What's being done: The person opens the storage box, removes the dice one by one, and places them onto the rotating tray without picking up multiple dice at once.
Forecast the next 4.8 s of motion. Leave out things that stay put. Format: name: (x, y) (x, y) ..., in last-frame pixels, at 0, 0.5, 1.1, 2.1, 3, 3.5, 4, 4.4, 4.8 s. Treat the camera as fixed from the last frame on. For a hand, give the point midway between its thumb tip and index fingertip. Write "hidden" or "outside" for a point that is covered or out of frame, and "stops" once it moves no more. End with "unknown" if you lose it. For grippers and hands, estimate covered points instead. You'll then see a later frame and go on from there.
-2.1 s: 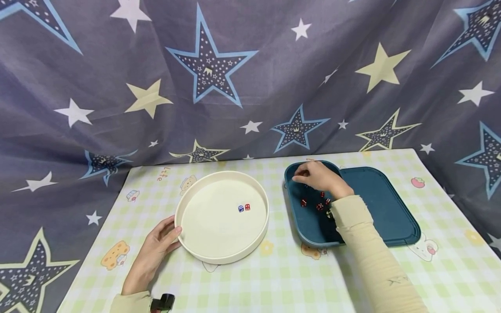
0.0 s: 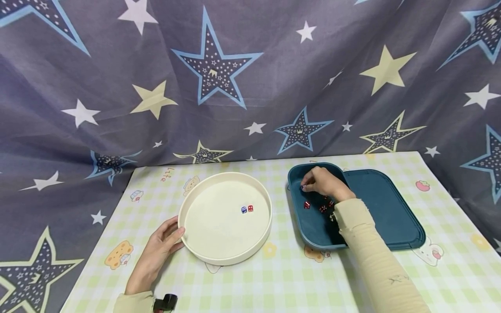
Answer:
blue die: (303, 188) (298, 183) (288, 179) (262, 184) (243, 199) (236, 208) stops
right hand: (296, 187) (291, 183) (280, 178) (255, 184) (236, 201) (230, 208) (230, 207) (236, 200) (245, 197)

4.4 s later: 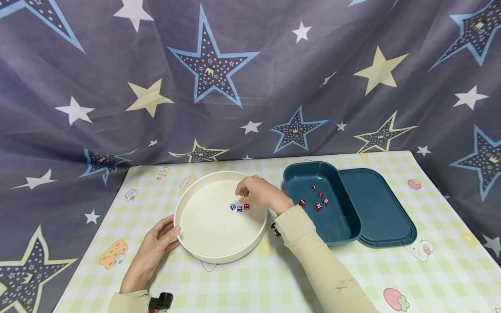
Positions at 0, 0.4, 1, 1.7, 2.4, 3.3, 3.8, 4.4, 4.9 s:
red die: (302, 203) (302, 203) (302, 203) (302, 203) (302, 203) (300, 202) (299, 201) (294, 190) (291, 184)
right hand: (232, 198) (241, 195) (254, 191) (272, 187) (287, 190) (292, 202) (291, 202) (285, 190) (282, 185)

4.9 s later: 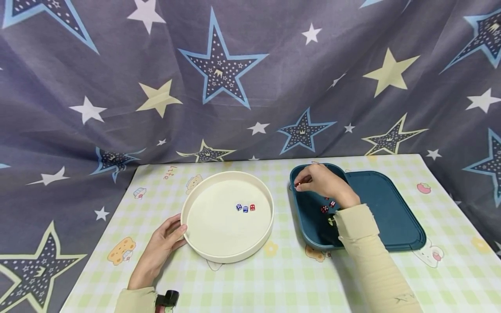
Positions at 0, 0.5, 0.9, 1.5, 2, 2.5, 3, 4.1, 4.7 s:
red die: (297, 185) (288, 184) (277, 184) (261, 189) (252, 196) (245, 208) (242, 213) stops
right hand: (289, 187) (279, 186) (268, 186) (253, 190) (245, 199) (239, 210) (235, 216) (247, 201) (262, 192)

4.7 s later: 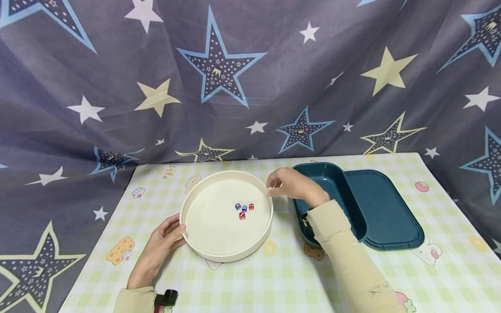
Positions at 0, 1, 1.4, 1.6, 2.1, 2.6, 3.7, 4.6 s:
small red die: hidden hidden hidden hidden hidden hidden (306, 194) (295, 183)
right hand: (261, 191) (287, 179) (292, 179) (294, 179) (299, 181) (302, 186) (298, 195) (287, 183)

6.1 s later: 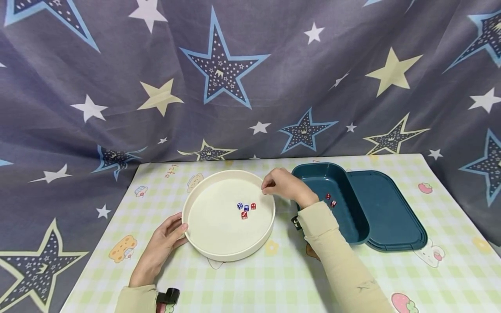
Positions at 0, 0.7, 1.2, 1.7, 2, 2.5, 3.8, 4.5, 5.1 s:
small red die: (264, 190) (252, 203) (251, 222) stops
small red die: (329, 197) (329, 197) (329, 197) (329, 197) (329, 197) hidden hidden (321, 194) (317, 195)
right hand: (256, 191) (246, 204) (244, 207) unknown

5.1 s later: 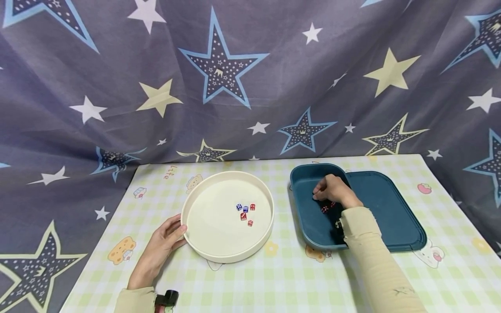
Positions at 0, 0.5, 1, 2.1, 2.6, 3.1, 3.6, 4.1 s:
small red die: (316, 196) (309, 185) (292, 184) (258, 202) (256, 209) (253, 216) stops
right hand: (307, 194) (301, 186) (284, 184) (252, 203) unknown

